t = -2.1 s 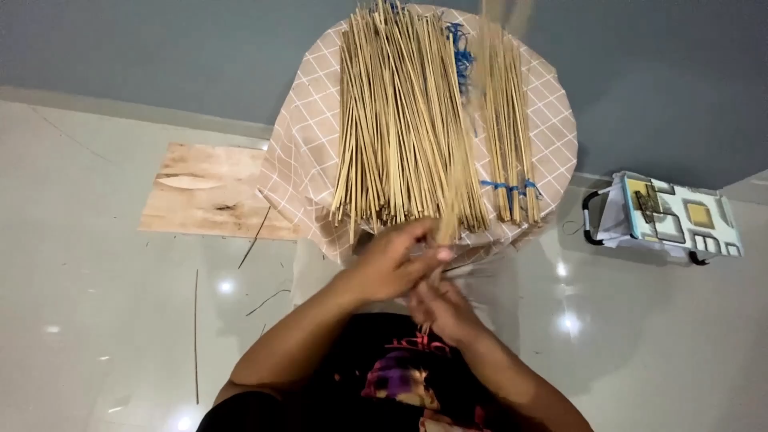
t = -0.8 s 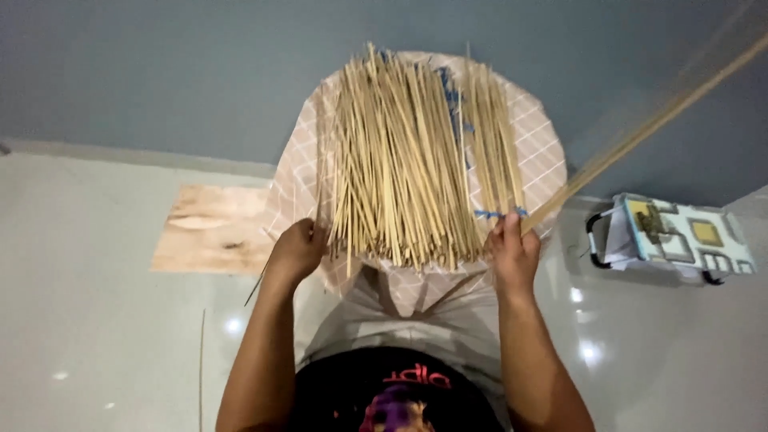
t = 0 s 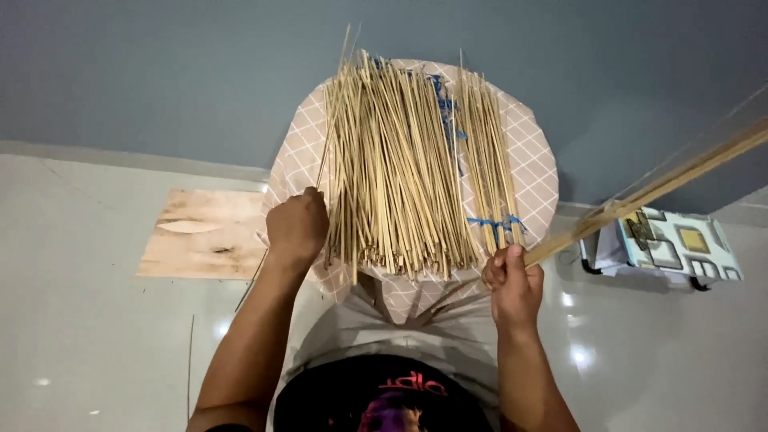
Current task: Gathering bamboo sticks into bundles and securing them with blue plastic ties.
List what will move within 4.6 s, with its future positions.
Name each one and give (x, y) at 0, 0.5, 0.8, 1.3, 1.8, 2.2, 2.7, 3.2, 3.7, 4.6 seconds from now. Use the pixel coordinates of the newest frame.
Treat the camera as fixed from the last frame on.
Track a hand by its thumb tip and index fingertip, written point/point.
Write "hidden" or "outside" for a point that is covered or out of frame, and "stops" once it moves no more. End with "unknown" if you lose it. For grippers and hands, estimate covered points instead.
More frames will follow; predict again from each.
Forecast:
bundle of bamboo sticks: (636, 199) (608, 183) (593, 182) (583, 207) (582, 206) (618, 249) (622, 239) (613, 228) (619, 222) (509, 151)
pair of thin bamboo sticks: (334, 120) (399, 123) (504, 139) (524, 162) (545, 172) hidden hidden hidden hidden hidden
left hand: (318, 200)/(312, 208) (370, 242)/(377, 256) (421, 282)/(430, 296) (423, 285)/(432, 298) (426, 296)/(430, 301) (344, 217)/(347, 221) (336, 194)/(327, 200) (340, 185)/(327, 195) (332, 184)/(328, 192) (414, 271)/(421, 272)
right hand: (521, 244)/(499, 268) (483, 247)/(469, 239) (449, 255)/(436, 253) (460, 251)/(457, 255) (495, 256)/(477, 251) (589, 242)/(562, 252) (558, 250)/(533, 263) (538, 250)/(518, 263) (535, 250)/(514, 262) (425, 240)/(420, 270)

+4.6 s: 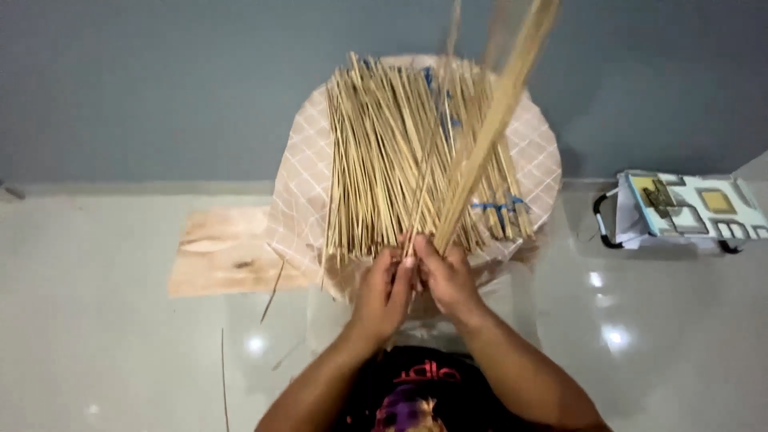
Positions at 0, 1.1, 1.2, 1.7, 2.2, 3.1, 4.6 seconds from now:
bundle of bamboo sticks: (490, 132) (479, 181) (456, 175) (364, 191) (196, 234) (245, 190) (387, 159)
left hand: (409, 262)/(417, 263) (411, 259)/(420, 244) (409, 253)/(418, 237) (395, 238)/(400, 250) (253, 227)/(281, 264) (359, 254)/(360, 294) (425, 276)/(447, 278)
right hand: (416, 230)/(414, 261) (416, 266)/(414, 252) (400, 295)/(400, 265) (376, 321)/(378, 325) (448, 246)/(425, 255) (398, 308)/(407, 335) (430, 291)/(413, 299)

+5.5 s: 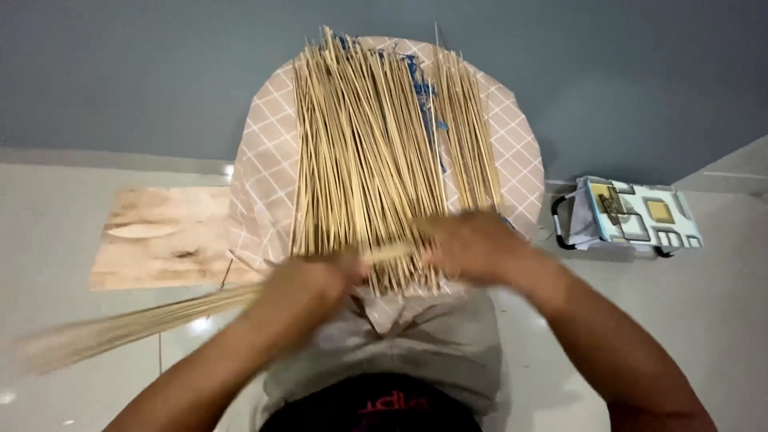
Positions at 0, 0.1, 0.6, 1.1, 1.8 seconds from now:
bundle of bamboo sticks: (210, 306) (181, 276) (217, 223) (221, 221) (284, 224)
blue plastic tie: hidden hidden (434, 122) (438, 98) (494, 58)
left hand: (354, 270)/(349, 271) (291, 217)/(289, 222) (284, 158)/(275, 177) (287, 159)/(279, 176) (352, 168)/(363, 197)
right hand: (423, 257)/(422, 233) (448, 180)/(453, 180) (437, 120)/(439, 114) (446, 96)/(442, 103) (517, 60)/(495, 63)

